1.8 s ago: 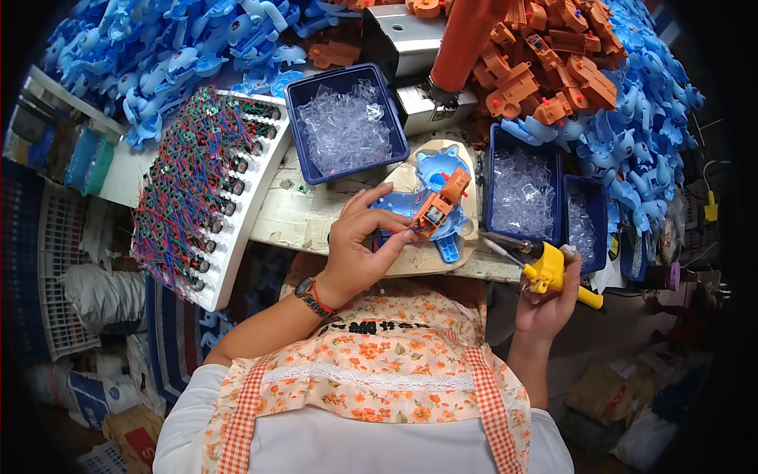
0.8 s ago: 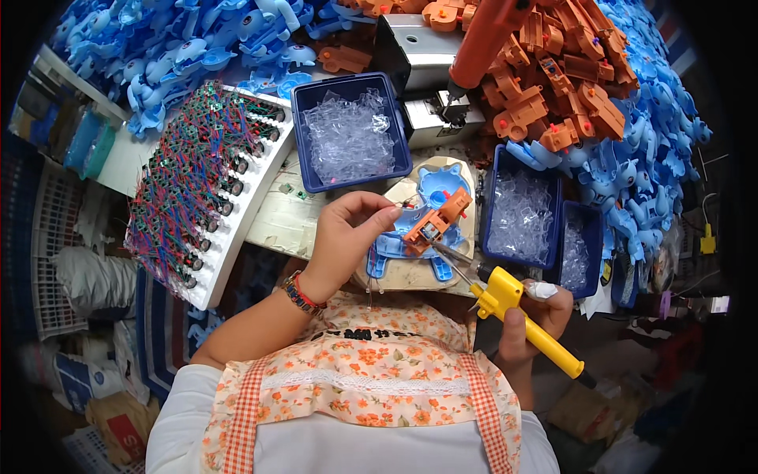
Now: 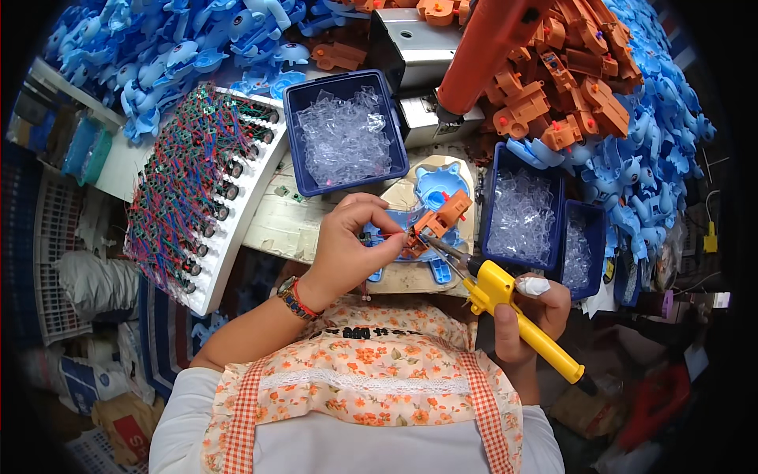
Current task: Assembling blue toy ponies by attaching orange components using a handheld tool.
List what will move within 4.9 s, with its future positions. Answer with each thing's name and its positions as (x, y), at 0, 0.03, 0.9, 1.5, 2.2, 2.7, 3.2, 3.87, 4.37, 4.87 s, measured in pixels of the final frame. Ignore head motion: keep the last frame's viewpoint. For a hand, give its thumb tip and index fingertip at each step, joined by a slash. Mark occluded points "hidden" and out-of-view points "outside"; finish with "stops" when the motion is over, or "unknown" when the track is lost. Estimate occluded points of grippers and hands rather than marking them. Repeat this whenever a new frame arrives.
yellow soldering gun: (500, 294) (500, 294) (499, 295) (497, 295) (515, 294) (530, 295) (526, 306) (495, 304) (492, 302) (498, 304)
left hand: (398, 241)/(394, 235) (398, 240)/(394, 234) (398, 240)/(393, 235) (399, 240)/(394, 236) (389, 235)/(389, 222) (379, 240)/(380, 212) (400, 269)/(398, 262) (401, 259)/(399, 257) stops
right hand: (488, 311)/(528, 285) (487, 311)/(528, 286) (488, 310)/(525, 287) (485, 308)/(523, 289) (504, 312)/(542, 290) (524, 309)/(558, 290) (520, 317)/(554, 299) (486, 314)/(520, 301) stops

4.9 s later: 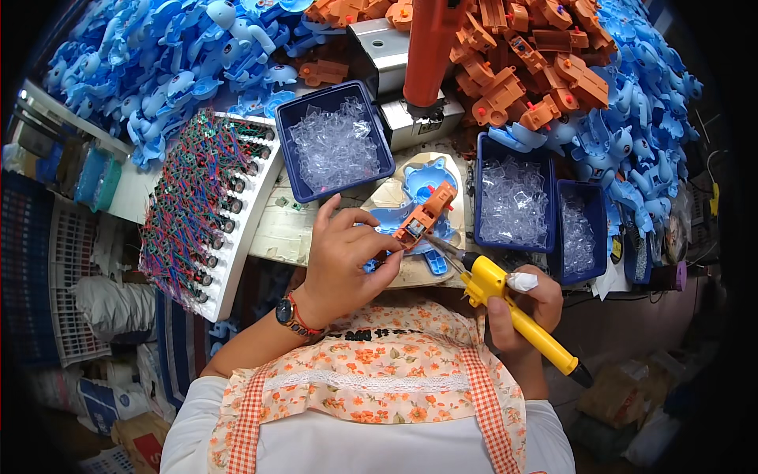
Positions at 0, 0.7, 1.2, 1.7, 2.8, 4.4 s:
yellow soldering gun: (493, 288) (550, 283) (544, 277) (512, 271) (510, 267) (490, 259)
orange plastic gearbox: (424, 217) (424, 204) (421, 197) (421, 192) (422, 187) hidden
left hand: (395, 254)/(392, 251) (433, 260)/(426, 259) (403, 230)/(398, 226) (411, 226)/(408, 224) (406, 204)/(415, 194) unknown
right hand: (484, 299)/(515, 282) (555, 300)/(580, 279) (543, 293)/(570, 275) (507, 280)/(535, 265) (504, 278)/(533, 261) (476, 273)/(512, 261)

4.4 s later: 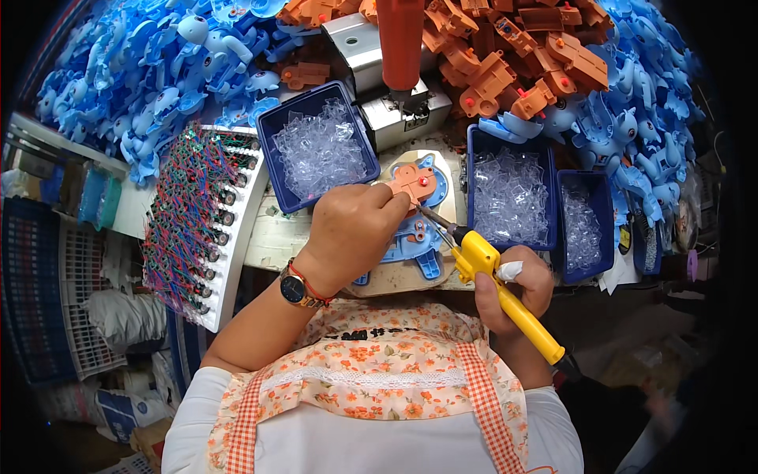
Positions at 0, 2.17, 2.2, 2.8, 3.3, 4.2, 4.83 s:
yellow soldering gun: (482, 263) (509, 263) (513, 263) (584, 266) (596, 273) (667, 283) (649, 261)
right hand: (468, 278)/(505, 265) (509, 278)/(541, 256) (514, 278)/(545, 255) (594, 269)/(611, 259) (609, 275)/(620, 266) (675, 273)/(675, 281) (644, 258)/(645, 262)

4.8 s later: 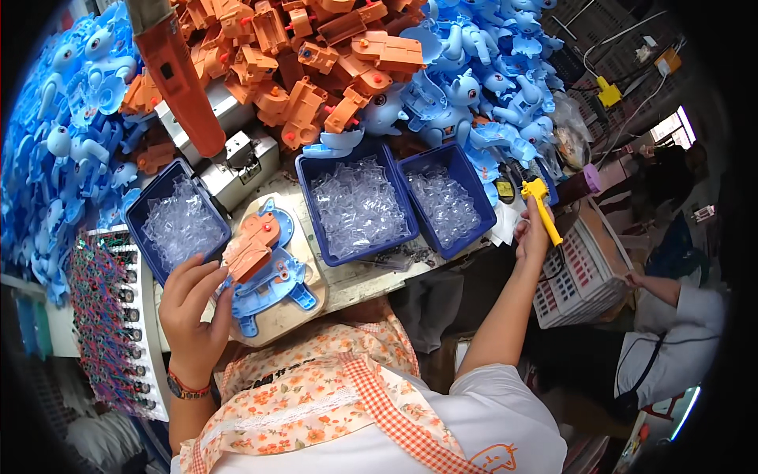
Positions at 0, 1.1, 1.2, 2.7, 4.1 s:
orange plastic gearbox: (251, 246) (236, 289) (231, 303) (259, 328) (259, 328)
left hand: (224, 291)/(223, 273) (223, 332)/(258, 320) (224, 335)/(264, 321) (239, 311)/(234, 266) (205, 283)/(225, 266)
right hand: (533, 196)/(538, 198) (270, 272)/(235, 270) (266, 288)/(234, 285) (244, 281)/(201, 247) (252, 260)/(240, 237)

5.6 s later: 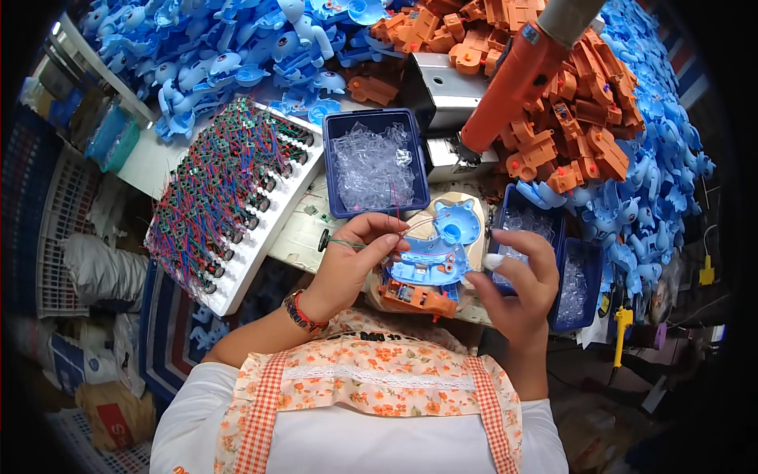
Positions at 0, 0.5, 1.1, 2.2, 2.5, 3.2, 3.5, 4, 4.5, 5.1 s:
orange plastic gearbox: (419, 297) (419, 297) (419, 297) (419, 297) (419, 297) (426, 292) (431, 265) stops
small round speaker with wire harness: (324, 241) (330, 238) (355, 261) (335, 246) (343, 238) (356, 209) (369, 190) (373, 197) (362, 259) (395, 259)
left hand: (392, 236)/(399, 225) (408, 254)/(415, 225) (403, 245)/(410, 233) (400, 244)/(399, 238) (405, 236)/(403, 231) (415, 214)/(413, 213) (422, 205)/(419, 201) (428, 207)/(422, 195) (427, 280)/(430, 201) (426, 267)/(427, 235)
right hand: (466, 277)/(485, 265) (443, 259)/(441, 251) (436, 260)/(429, 255) (426, 258)/(423, 257) (441, 266)/(434, 258) (442, 305)/(434, 282) (445, 288)/(434, 265) (440, 287)/(427, 267) (459, 286)/(473, 261) (411, 287)/(424, 250)

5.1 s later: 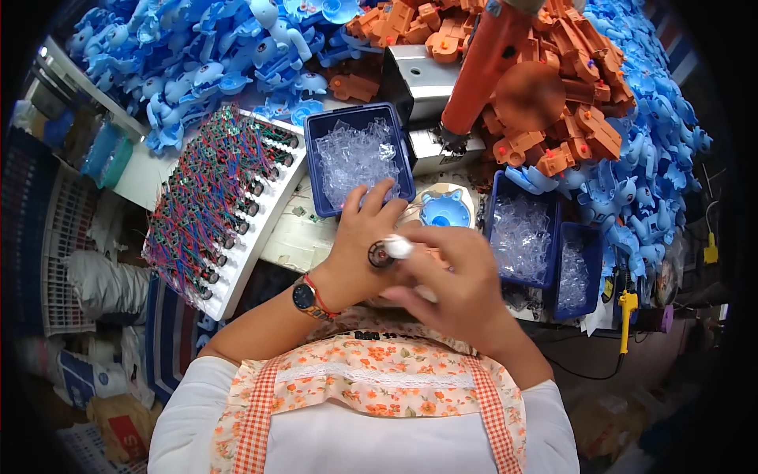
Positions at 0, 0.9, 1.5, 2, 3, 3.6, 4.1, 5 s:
small round speaker with wire harness: (380, 254) (472, 216) (440, 223) hidden hidden hidden hidden hidden
left hand: (416, 261)/(416, 228) (410, 241)/(427, 207) (410, 259)/(433, 244) (398, 261)/(417, 245) (366, 246)/(371, 227) (370, 245)/(370, 245) (378, 260)/(368, 254) (382, 264)/(361, 249)
right hand: (400, 282)/(409, 243) (472, 225)/(474, 198) (448, 231)/(445, 221) (448, 233)/(446, 226) (395, 253)/(395, 223) (399, 247)/(393, 239) (398, 261)/(392, 256) (394, 265)/(393, 260)

